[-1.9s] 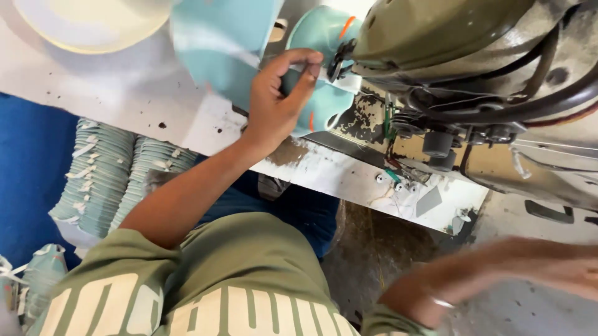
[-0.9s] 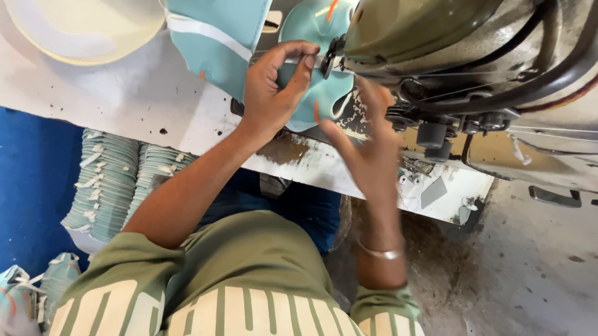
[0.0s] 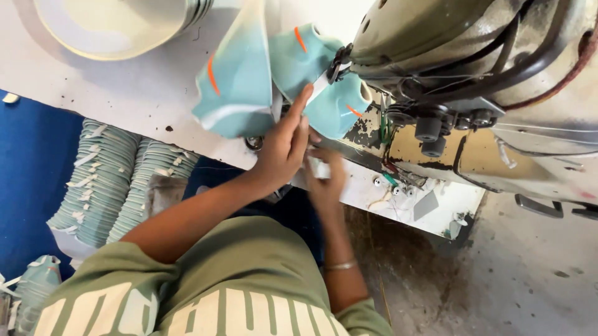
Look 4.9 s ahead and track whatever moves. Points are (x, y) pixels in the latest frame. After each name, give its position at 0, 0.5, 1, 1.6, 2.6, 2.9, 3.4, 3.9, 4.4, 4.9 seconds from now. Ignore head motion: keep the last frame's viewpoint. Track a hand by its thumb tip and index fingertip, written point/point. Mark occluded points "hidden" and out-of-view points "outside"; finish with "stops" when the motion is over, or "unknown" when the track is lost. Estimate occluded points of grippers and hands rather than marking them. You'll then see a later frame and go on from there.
light blue shoe upper with white strip: (237, 82) (255, 73) (227, 110) hidden hidden hidden hidden hidden hidden hidden
light blue shoe upper with white strip: (318, 84) (317, 85) (317, 85) (337, 85) (330, 52) (339, 36) (328, 44) stops
light blue shoe upper with white strip: (110, 21) (110, 21) (110, 21) (110, 21) (110, 21) (110, 21) (98, 8) (208, 109) (230, 131) (234, 140)
black-handled metal scissors: (256, 140) (273, 161) (296, 167) (290, 148) (284, 138) (284, 138) (261, 111) (253, 92) stops
left hand: (305, 121)/(309, 90) (249, 115)/(208, 75) (213, 156)/(196, 124) (307, 90)/(328, 69) (307, 67)/(322, 44) (287, 67)/(309, 37) outside (205, 160)/(212, 144) (224, 159)/(224, 150) (236, 181)/(239, 170)
right hand: (315, 159)/(320, 156) (273, 177)/(284, 182) (294, 197)/(293, 194) (306, 153)/(320, 146) (353, 101)/(356, 74) (346, 106)/(352, 91) (259, 139)/(259, 124) (265, 162)/(266, 155) (265, 212)/(251, 209) (261, 186)/(257, 190)

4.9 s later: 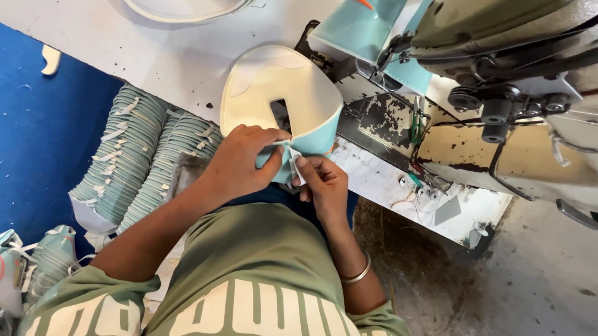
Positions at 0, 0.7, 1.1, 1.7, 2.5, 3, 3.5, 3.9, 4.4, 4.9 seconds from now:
light blue shoe upper with white strip: (282, 112) (277, 108) (269, 107) (271, 144) (382, 140) (385, 86) (391, 79) (385, 67) (379, 73) (374, 71)
left hand: (283, 152)/(286, 141) (286, 140)/(281, 136) (279, 139)/(275, 135) (281, 169)/(280, 159) (385, 122)/(392, 104) (395, 58)/(391, 41) (383, 73)/(386, 44) (360, 98)/(379, 63) (364, 88)/(386, 61) (372, 85)/(382, 67)
right hand: (302, 161)/(296, 166) (295, 164)/(291, 165) (284, 173)/(284, 168) (299, 179)/(324, 151) (392, 127)/(413, 115) (400, 72)/(414, 75) (419, 80)/(430, 82) (385, 122)/(384, 99) (347, 134)/(372, 107) (338, 127)/(371, 106)

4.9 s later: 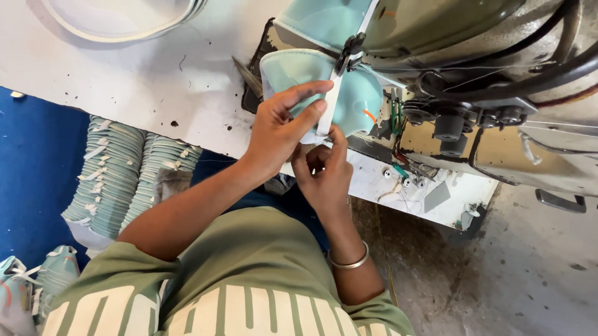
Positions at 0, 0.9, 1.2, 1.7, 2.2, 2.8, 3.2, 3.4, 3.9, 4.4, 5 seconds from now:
light blue shoe upper with white strip: (327, 21) (327, 21) (327, 21) (327, 21) (327, 21) (327, 21) (327, 21) (327, 21) (327, 21) (255, 91) (266, 88)
light blue shoe upper with white strip: (322, 93) (327, 87) (333, 81) (339, 76) (332, 77) (332, 71) (338, 67) (338, 66) (341, 67) (337, 89) (337, 89)
black-handled metal scissors: (249, 80) (249, 80) (249, 80) (249, 80) (249, 80) (249, 80) (249, 80) (249, 80) (249, 80) (281, 141) (303, 183)
left hand: (321, 108)/(330, 88) (328, 97)/(327, 64) (337, 81)/(337, 41) (338, 67)/(329, 30) (360, 29)/(346, 19) (325, 56)/(328, 44) (329, 53)/(333, 40) (330, 50)/(334, 37) (331, 51)/(333, 39) (299, 144)/(302, 115) (250, 125)/(227, 93)
right hand: (298, 149)/(328, 124) (353, 114)/(369, 90) (362, 99)/(375, 79) (437, 134)/(457, 127) unknown

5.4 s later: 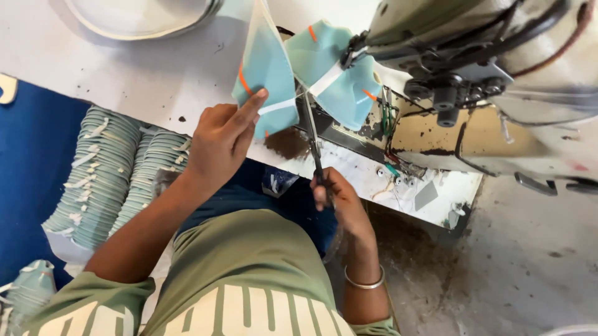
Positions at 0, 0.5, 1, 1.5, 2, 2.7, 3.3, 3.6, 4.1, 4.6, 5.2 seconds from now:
light blue shoe upper with white strip: (335, 75) (335, 75) (325, 64) (329, 39) (331, 24) (316, 24) stops
light blue shoe upper with white strip: (138, 13) (138, 13) (138, 13) (138, 13) (138, 13) (89, 3) (222, 105) (228, 114) (223, 117) (229, 130) (225, 132)
black-handled metal scissors: (316, 154) (292, 141) (291, 125) (291, 125) (291, 125) (269, 100) (255, 60) stops
left hand: (251, 122)/(259, 92) (274, 60)/(288, 12) (303, 76)/(316, 58) (308, 55)/(319, 36) (295, 52)/(317, 21) outside (229, 165)/(238, 147) (229, 168)/(242, 148) (228, 152)/(227, 145) (241, 168)/(242, 159) (236, 153)/(234, 145)
right hand: (318, 190)/(314, 188) (286, 152)/(298, 141) (340, 105)/(347, 81) (348, 92)/(351, 62) (358, 80)/(361, 60) (271, 121)/(285, 107) (244, 161)/(257, 149) (251, 171)/(256, 164) (263, 182)/(261, 178) (257, 172)/(256, 174) (252, 203)/(262, 178)

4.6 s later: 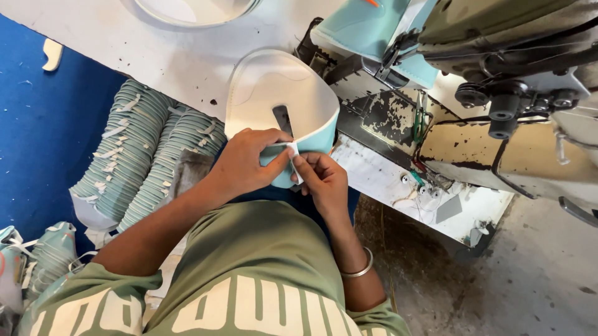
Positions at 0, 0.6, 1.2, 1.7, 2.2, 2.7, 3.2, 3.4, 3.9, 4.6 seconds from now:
light blue shoe upper with white strip: (282, 114) (280, 115) (322, 206) (402, 126) (394, 83) (397, 71) (402, 55) (396, 59) (382, 66) (378, 69)
left hand: (288, 154)/(289, 145) (286, 138)/(284, 130) (325, 198)/(329, 184) (395, 113)/(402, 95) (396, 60)/(392, 43) (394, 58)/(398, 33) (367, 95)/(370, 56) (362, 98)/(380, 61) (356, 87)/(377, 68) (376, 86)/(377, 64)
right hand: (298, 161)/(295, 162) (290, 191)/(302, 168) (329, 203)/(354, 198) (397, 120)/(422, 107) (400, 76)/(410, 69) (409, 61)/(416, 49) (412, 114)/(426, 114) (388, 118)/(388, 97) (341, 130)/(360, 107) (320, 139)/(360, 109)

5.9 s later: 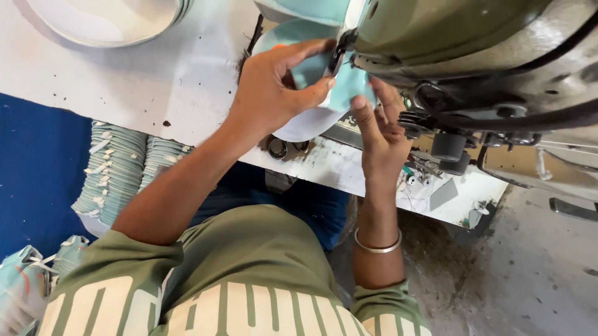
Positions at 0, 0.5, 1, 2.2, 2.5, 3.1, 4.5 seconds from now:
light blue shoe upper with white strip: (310, 9) (310, 9) (310, 9) (310, 9) (233, 46) (239, 95) hidden
light blue shoe upper with white strip: (318, 79) (322, 83) (326, 78) (323, 66) (325, 79) (326, 85) (339, 77)
black-handled metal scissors: (285, 147) (285, 147) (285, 147) (285, 147) (289, 153) (294, 162) (306, 148)
left hand: (328, 84)/(327, 40) (327, 48)/(318, 26) (347, 39)/(337, 20) (316, 58)/(320, 42) (303, 104)/(312, 78) (244, 126)/(196, 82) (309, 101)/(322, 78)
right hand: (359, 100)/(371, 81) (524, 183)/(542, 169) outside (324, 104)/(361, 64) (338, 148)/(354, 140) (287, 176)/(294, 176) (347, 127)/(354, 101)

